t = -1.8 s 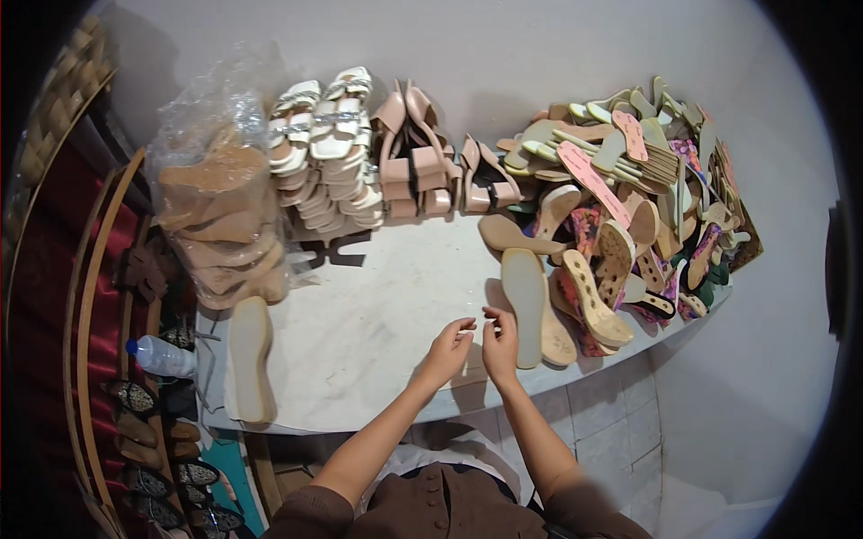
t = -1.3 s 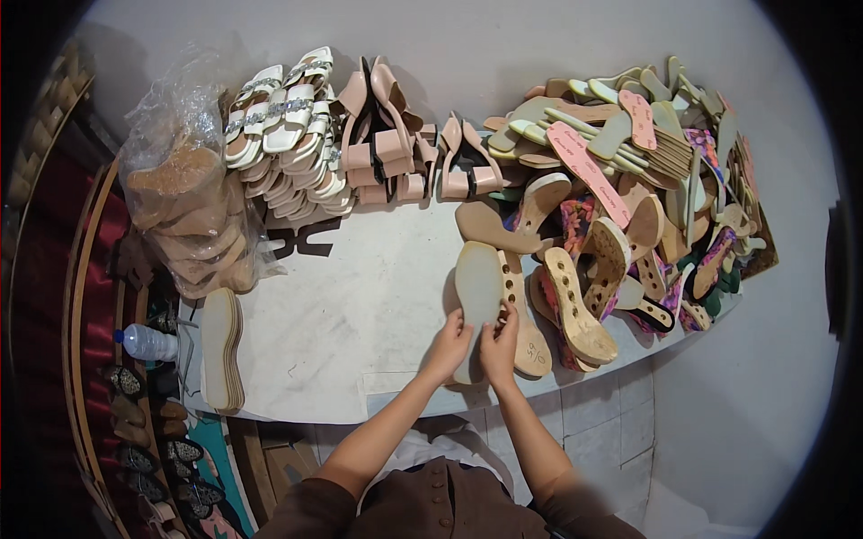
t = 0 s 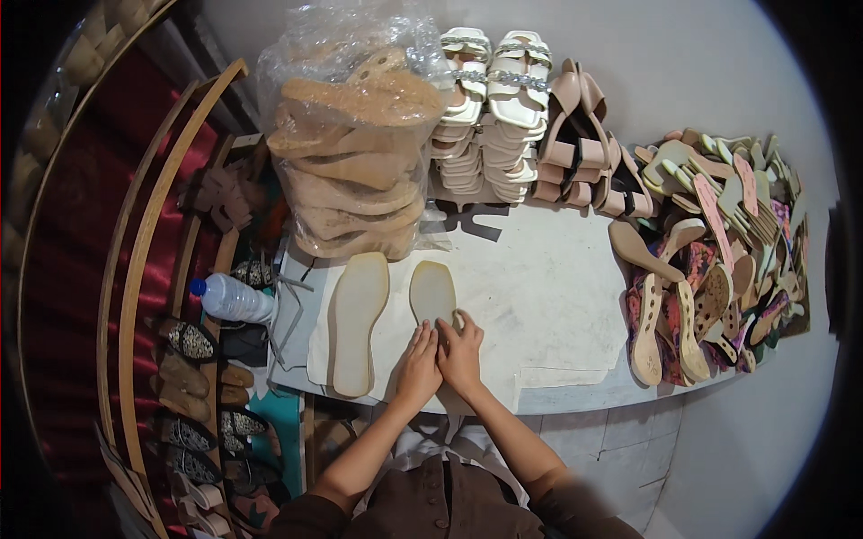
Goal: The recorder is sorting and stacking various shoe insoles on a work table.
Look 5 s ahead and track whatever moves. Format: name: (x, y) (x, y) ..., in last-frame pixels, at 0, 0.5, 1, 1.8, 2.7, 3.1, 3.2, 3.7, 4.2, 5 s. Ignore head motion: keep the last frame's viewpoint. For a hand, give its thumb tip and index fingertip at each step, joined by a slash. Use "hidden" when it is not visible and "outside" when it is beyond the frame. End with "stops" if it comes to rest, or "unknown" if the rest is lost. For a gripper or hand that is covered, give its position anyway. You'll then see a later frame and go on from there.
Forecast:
beige square-toed insole: (713, 220) (713, 220) (713, 220) (713, 220) (713, 220) (713, 220) (713, 220) (713, 220) (713, 220) (664, 251)
grey insole with pink printed back: (746, 185) (746, 185) (746, 185) (746, 185) (743, 179) (768, 141) (775, 141) (706, 185) (617, 293) (636, 266)
grey insole with pink printed back: (732, 195) (732, 195) (732, 195) (732, 195) (714, 175) (733, 156) (742, 142) (669, 197) (561, 299) (567, 268)
stack of tan insoles: (765, 222) (765, 222) (765, 222) (765, 222) (759, 203) (782, 175) (787, 175) (725, 224) (621, 335) (586, 348)
bunch of white insoles: (708, 184) (708, 184) (708, 184) (708, 184) (699, 175) (734, 153) (740, 153) (660, 219) (552, 274) (587, 298)
left hand: (436, 353)/(435, 328) (517, 361)/(513, 338) (653, 349)/(651, 324) (727, 246)/(736, 219) (713, 208)/(723, 181) (739, 182)/(755, 156) (744, 179)/(761, 154) (659, 255)/(680, 224) (561, 342)/(581, 326) (635, 294)/(621, 286)
right hand: (445, 344)/(442, 320) (528, 355)/(527, 337) (665, 345)/(665, 330) (737, 242)/(751, 213) (749, 218)/(749, 194) (779, 187)/(778, 174) (784, 184)/(783, 172) (720, 250)/(725, 230) (590, 373)/(605, 344) (687, 272)/(687, 260)

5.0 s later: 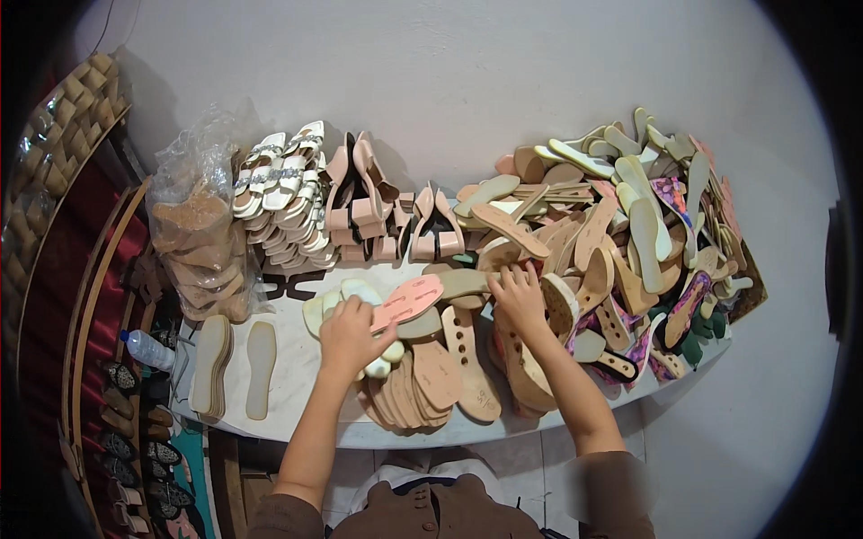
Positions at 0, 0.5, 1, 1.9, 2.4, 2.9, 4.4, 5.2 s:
beige square-toed insole: (468, 282) (477, 269) (408, 323) (336, 353) (315, 382) (317, 372) (310, 375) (305, 378)
grey insole with pink printed back: (403, 303) (393, 295) (350, 292) stops
peach and white insole: (511, 230) (493, 228) (422, 290) (420, 321) (417, 317) (393, 329) (409, 333) (409, 333)
bunch of white insoles: (345, 317) (345, 317) (345, 317) (345, 317) (345, 317) (345, 317) (324, 339) (320, 336)
left hand: (391, 328)/(372, 323) (473, 297)/(470, 265) (378, 334)/(379, 310) (327, 374)/(326, 362) (295, 385)/(305, 374) (297, 379)/(315, 372) (295, 384)/(315, 381) (288, 385)/(307, 383)
right hand: (502, 296)/(498, 283) (528, 260)/(526, 256) (468, 325)/(461, 309) (328, 432)/(321, 405) (435, 346)/(430, 322) (419, 352)/(427, 334) (368, 378)/(355, 354) (381, 363)/(380, 342)

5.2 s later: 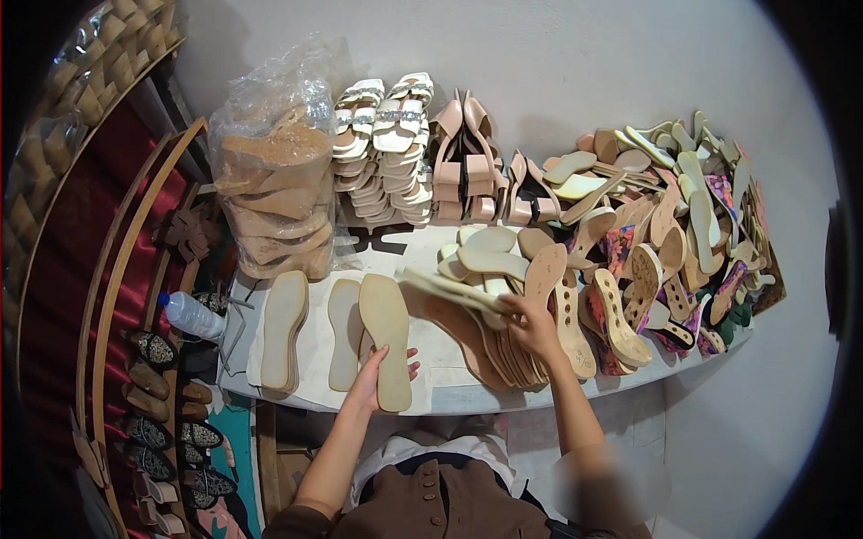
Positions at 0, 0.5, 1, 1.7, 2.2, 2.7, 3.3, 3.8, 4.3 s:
beige square-toed insole: (387, 340) (393, 316) (391, 320) (404, 301) (394, 330) (395, 347) (371, 360) (359, 332) (355, 330)
grey insole with pink printed back: (488, 241) (488, 241) (483, 232) (531, 220) (457, 296) (444, 314) (424, 320) (424, 320) (420, 311)
left hand: (386, 347)/(402, 344) (393, 326)/(401, 322) (395, 326)/(401, 321) (396, 302)/(426, 303) (375, 325)/(412, 325) (377, 349)/(411, 346) (365, 368)/(373, 362) (348, 362)/(344, 347) (354, 360)/(345, 339)
right hand: (503, 320)/(503, 298) (453, 277)/(447, 265) (437, 275)/(448, 257) (561, 247)/(559, 230) (462, 369)/(450, 351) (445, 376)/(433, 360) (388, 384)/(385, 371) (367, 360)/(375, 345) (411, 354)/(422, 325)

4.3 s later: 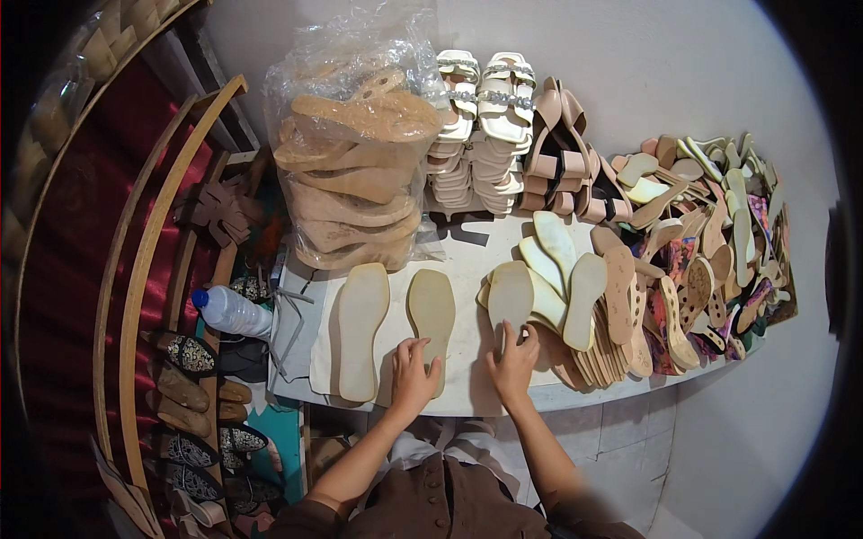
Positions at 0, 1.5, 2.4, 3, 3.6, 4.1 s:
grey insole with pink printed back: (510, 310) (361, 328) (361, 328) (361, 328) (361, 328) hidden
grey insole with pink printed back: (584, 300) (584, 300) (581, 282) (604, 277) (497, 280) (363, 315)
peach and white insole: (620, 292) (620, 292) (617, 290) (613, 268) (595, 278) (595, 278)
left hand: (436, 360)/(425, 338) (480, 327)/(487, 314) (575, 287)/(572, 283) (597, 315)/(580, 276) (477, 326)/(459, 308) (350, 359)/(338, 337)
right hand: (494, 352)/(509, 323) (497, 333)/(488, 320) (627, 294)/(627, 275) (605, 293)/(599, 277) (498, 337)/(500, 294) (356, 369)/(376, 335)

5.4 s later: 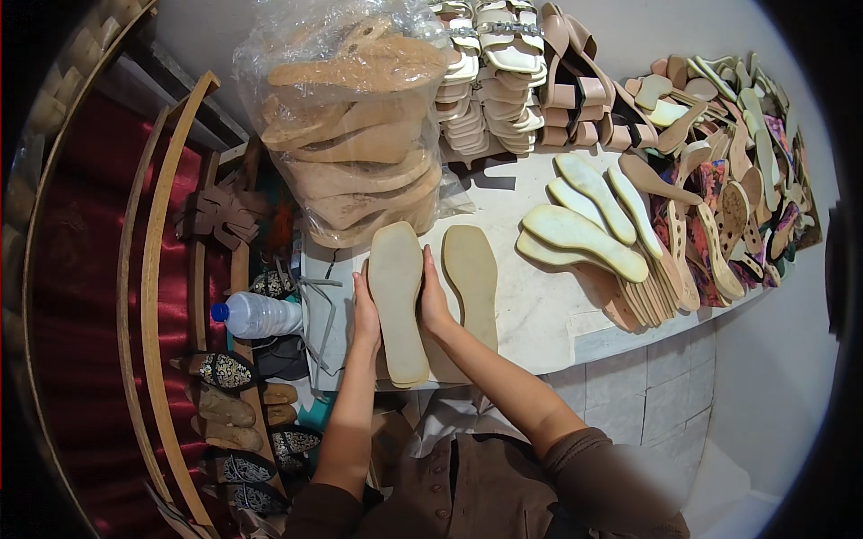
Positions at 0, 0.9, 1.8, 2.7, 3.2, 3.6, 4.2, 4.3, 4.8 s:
pair of cream insoles: hidden hidden (706, 106) (706, 106) (701, 103) (697, 78) (696, 71) (697, 72) (707, 78)
green insole: hidden hidden hidden hidden hidden (719, 109) (738, 99) (742, 96) (750, 108)
left hand: (356, 273)/(378, 261) (359, 297)/(377, 281) (664, 273)/(659, 264) (736, 144)/(734, 132) (697, 118)/(701, 101) (697, 91)/(693, 79) (702, 82)/(693, 80) (703, 83)/(695, 80) (712, 84)/(700, 78)
right hand: (434, 256)/(425, 246) (428, 290)/(428, 275) (657, 272)/(648, 260) (740, 135)/(734, 128) (738, 116)/(732, 112) (722, 112)/(722, 109) (746, 103)/(740, 98) (747, 101)/(742, 93) (735, 97)/(724, 77)

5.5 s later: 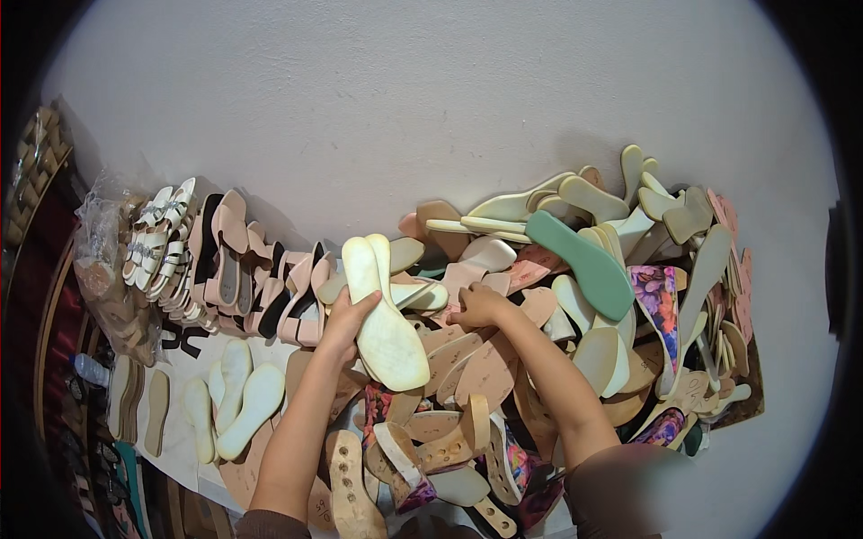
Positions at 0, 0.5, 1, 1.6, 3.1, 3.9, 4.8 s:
pair of cream insoles: (382, 313) (379, 316) (369, 316) (374, 307) (232, 400) (268, 412) (268, 412)
bunch of peach printed insoles: (458, 356) (455, 356) (460, 348) (455, 265) (217, 421) (236, 410) (234, 402)
left hand: (378, 292)/(373, 284) (373, 296)/(367, 288) (362, 296)/(357, 287) (351, 292)/(359, 281) (205, 396)/(212, 382) (199, 383)/(214, 380) (315, 328)/(313, 304)
right hand: (453, 315)/(461, 294) (454, 328)/(460, 308) (480, 341)/(480, 316) (486, 275)/(490, 256) (210, 422)/(228, 402) (246, 387)/(254, 386) (392, 299)/(379, 287)

